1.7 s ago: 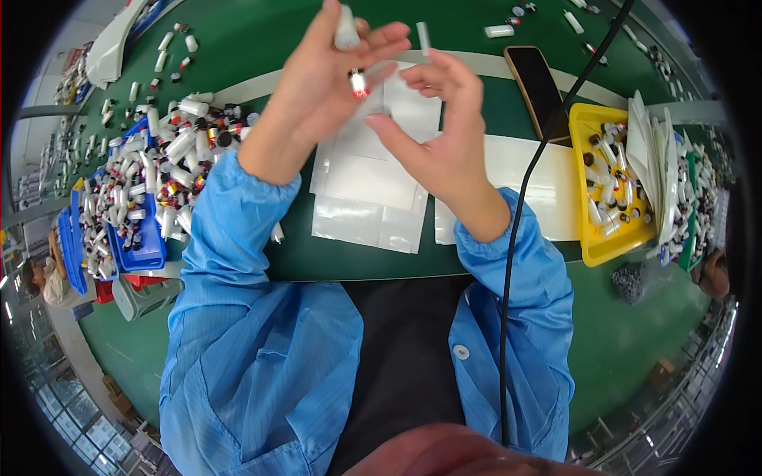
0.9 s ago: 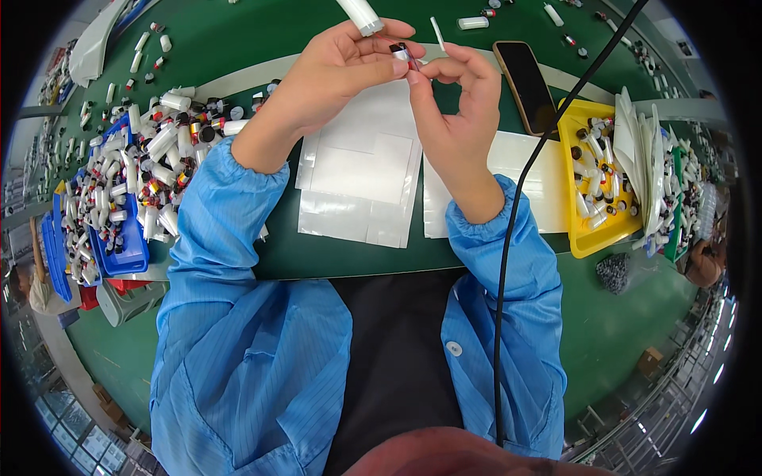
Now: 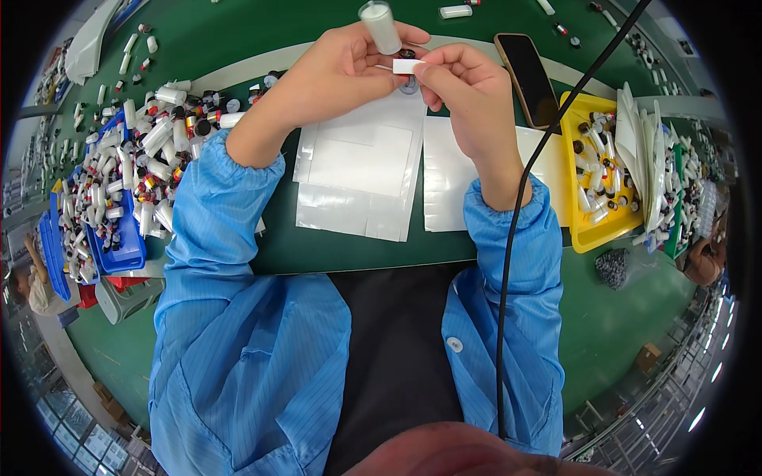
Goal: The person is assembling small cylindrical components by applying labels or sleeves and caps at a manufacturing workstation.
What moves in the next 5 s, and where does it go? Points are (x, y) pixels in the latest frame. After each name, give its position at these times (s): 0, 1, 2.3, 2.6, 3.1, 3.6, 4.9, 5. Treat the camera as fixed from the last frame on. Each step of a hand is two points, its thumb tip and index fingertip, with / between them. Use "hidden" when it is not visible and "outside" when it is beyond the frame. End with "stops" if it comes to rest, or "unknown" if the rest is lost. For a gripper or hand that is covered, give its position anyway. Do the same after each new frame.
white cylinder assembly with wired battery and cap: (381, 27) (234, 10) (181, 30) (181, 30) (181, 30) (181, 30) hidden hidden
white cylinder assembly with wired battery and cap: hidden outside outside (378, 14) (359, 21) (370, 39) (239, 6) (204, 26)
small white adhesive label: hidden hidden (396, 34) (441, 47) (442, 54) (415, 66) hidden hidden
left hand: (399, 75)/(422, 41) (235, 18)/outside outside/(379, 11) (400, 76)/(425, 40) (403, 52)/(416, 26) (408, 62)/(424, 41) (250, 13)/outside (294, 13)/outside
right hand: (422, 68)/(422, 62) (391, 155)/(393, 145) (384, 86)/(412, 45) (416, 82)/(451, 52) (416, 80)/(452, 55) (440, 68)/(431, 59) (396, 151)/(406, 149) (395, 151)/(407, 146)

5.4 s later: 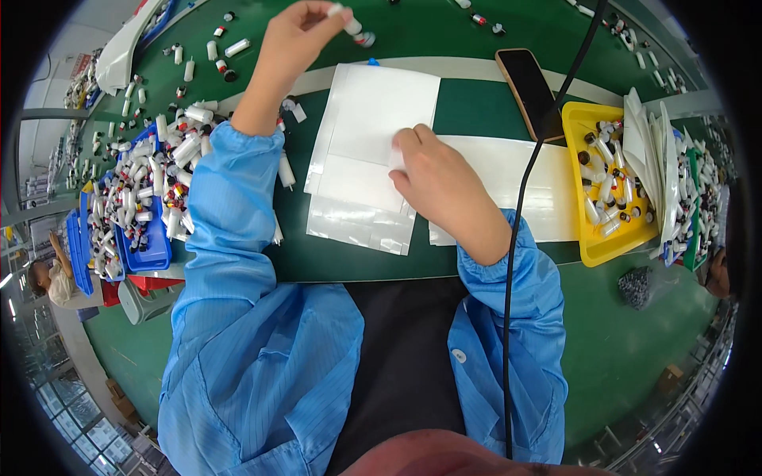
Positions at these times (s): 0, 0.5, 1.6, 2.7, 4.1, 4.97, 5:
white cylinder assembly with wired battery and cap: (346, 20) (342, 69) (375, 56) (389, 62) (376, 65) stops
small white adhesive label: hidden hidden (438, 72) (425, 87) (435, 84) stops
left hand: (340, 16)/(337, 14) (364, 38)/(396, 62) (411, 83)/(422, 61) (418, 88)/(427, 67) (419, 86)/(428, 65) (425, 84)/(430, 68) (425, 84)/(430, 68)
right hand: (402, 171)/(410, 157) (407, 165)/(417, 152) (440, 97)/(453, 78) (437, 89)/(440, 83) (431, 102)/(439, 94) stops

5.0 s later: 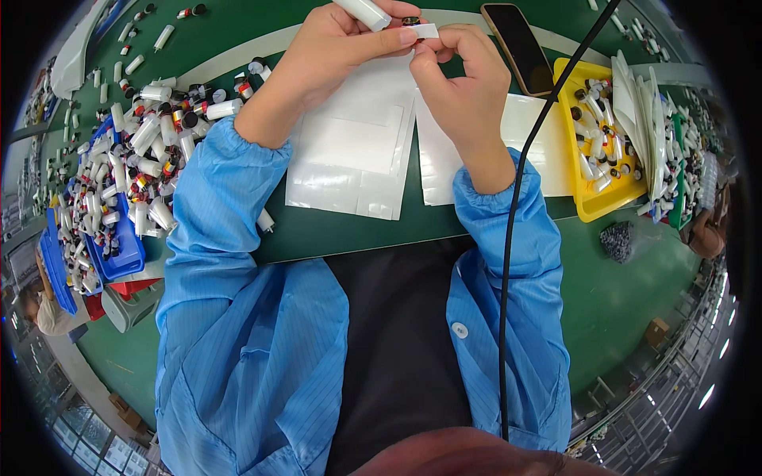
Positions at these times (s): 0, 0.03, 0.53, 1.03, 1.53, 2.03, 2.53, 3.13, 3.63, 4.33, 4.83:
white cylinder assembly with wired battery and cap: (363, 12) (362, 12) (366, 15) (370, 16) (369, 15) (372, 19) outside (152, 46) stops
white cylinder assembly with yellow-banded battery: hidden hidden hidden hidden hidden hidden outside outside (368, 40) outside outside
left hand: (412, 32)/(415, 16) (412, 32)/(415, 17) (414, 35)/(417, 21) (418, 34)/(417, 20) (416, 28)/(421, 16) (421, 37)/(429, 22) (196, 10)/outside outside (394, 40)/(397, 62) outside (357, 20)/(394, 5)
right hand: (421, 52)/(430, 47) (421, 53)/(430, 47) (425, 50)/(432, 42) (428, 45)/(437, 42) (423, 50)/(435, 46) (435, 32)/(436, 61) (396, 114)/(399, 98) (408, 118)/(404, 102) (406, 123)/(405, 107) (364, 56)/(384, 3) (388, 50)/(420, 6)

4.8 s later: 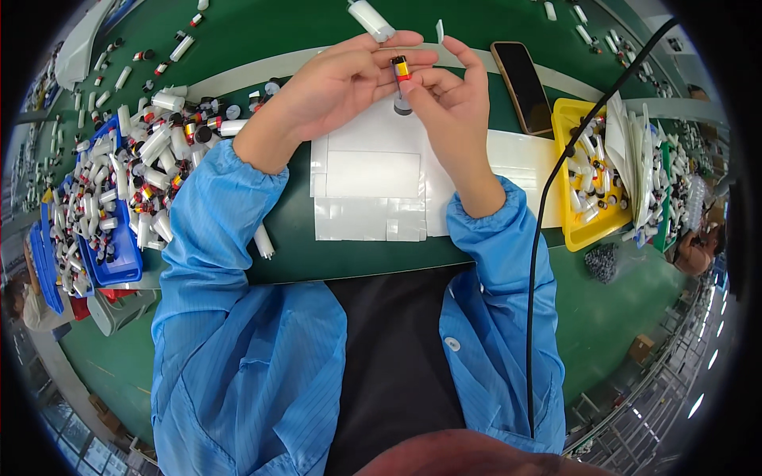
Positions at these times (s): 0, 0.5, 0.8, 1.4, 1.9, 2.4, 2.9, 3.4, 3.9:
white cylinder assembly with yellow-banded battery: (370, 19) (364, 32) (377, 41) (374, 53) hidden hidden hidden hidden hidden
white cylinder assembly with wired battery and cap: hidden hidden hidden hidden hidden hidden hidden (376, 31) (421, 13)
small white adhesive label: (439, 31) (433, 52) (413, 74) (414, 74) hidden hidden hidden hidden hidden
small white adhesive label: hidden hidden hidden hidden hidden hidden (355, 137) (441, 31) (474, 23)
left hand: (383, 55)/(417, 42) (398, 63)/(412, 47) (405, 73)/(416, 56) (408, 77)/(423, 62) (220, 2)/outside outside outside outside/(403, 30) (415, 49)/(433, 27)
right hand: (408, 86)/(440, 45) (448, 68)/(451, 55) (433, 76)/(429, 69) (429, 72)/(434, 57) (341, 174)/(339, 167) (351, 176)/(347, 164) (365, 142)/(375, 128) (387, 100)/(443, 47) (413, 83)/(468, 37)

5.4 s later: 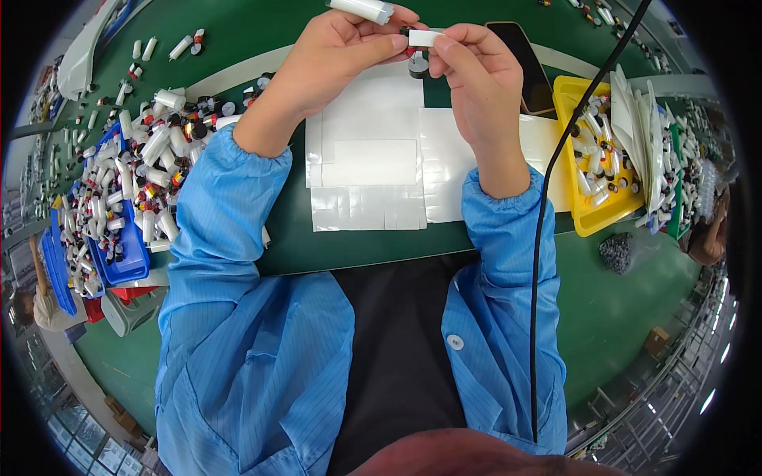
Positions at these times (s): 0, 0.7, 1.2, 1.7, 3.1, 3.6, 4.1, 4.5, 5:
white cylinder assembly with wired battery and cap: (361, 8) (361, 14) (348, 12) (360, 24) (209, 48) stops
white cylinder assembly with wired battery and cap: hidden hidden hidden hidden outside outside (312, 18) (315, 30) (346, 30)
small white adhesive label: hidden hidden hidden hidden hidden hidden (349, 141) (346, 143) (394, 22)
left hand: (398, 37)/(410, 21) (399, 37)/(412, 23) (400, 24)/(411, 12) (404, 32)/(412, 17) outside outside outside/(338, 17) (308, 5)/(338, 25) (332, 8)/(374, 26)
right hand: (445, 45)/(440, 36) (431, 42)/(434, 38) (417, 54)/(422, 45) (415, 57)/(420, 58) (359, 167)/(352, 154) (350, 165)/(346, 152) (353, 147)/(362, 131) (345, 155)/(354, 135) (363, 91)/(403, 38)

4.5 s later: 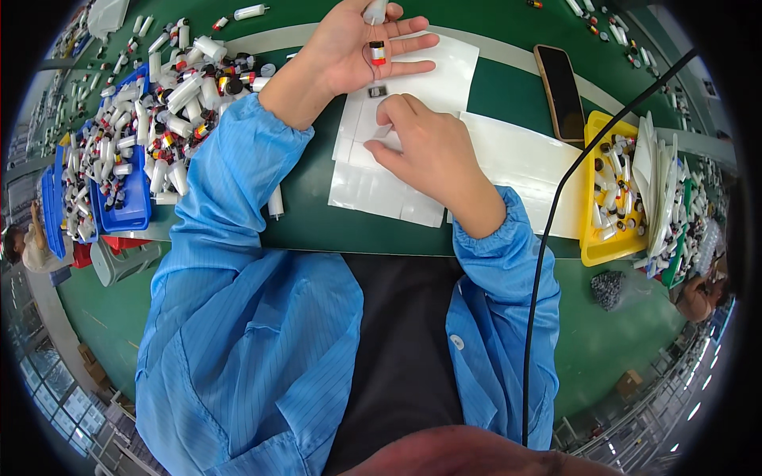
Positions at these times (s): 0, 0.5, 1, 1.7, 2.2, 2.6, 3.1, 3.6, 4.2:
white cylinder assembly with wired battery and cap: (376, 11) (415, 19) (409, 7) (405, 9) (416, 24) (417, 34) (407, 36) hidden hidden
small white adhesive label: (383, 130) (463, 23) (490, 30) (485, 41) (459, 53) (457, 55) (462, 52) hidden hidden
left hand: outside/(401, 11) outside/(442, 22) (444, 52)/(459, 36) (447, 39)/(457, 26) (454, 53)/(467, 39) (453, 58)/(465, 43) (451, 45)/(466, 29) outside outside
right hand: (380, 141)/(394, 123) (417, 82)/(467, 41) (461, 67)/(493, 39) (486, 60)/(501, 46) (479, 58)/(475, 50) (470, 57)/(473, 51) (480, 56)/(466, 48) (398, 152)/(395, 143) (399, 151)/(402, 143)

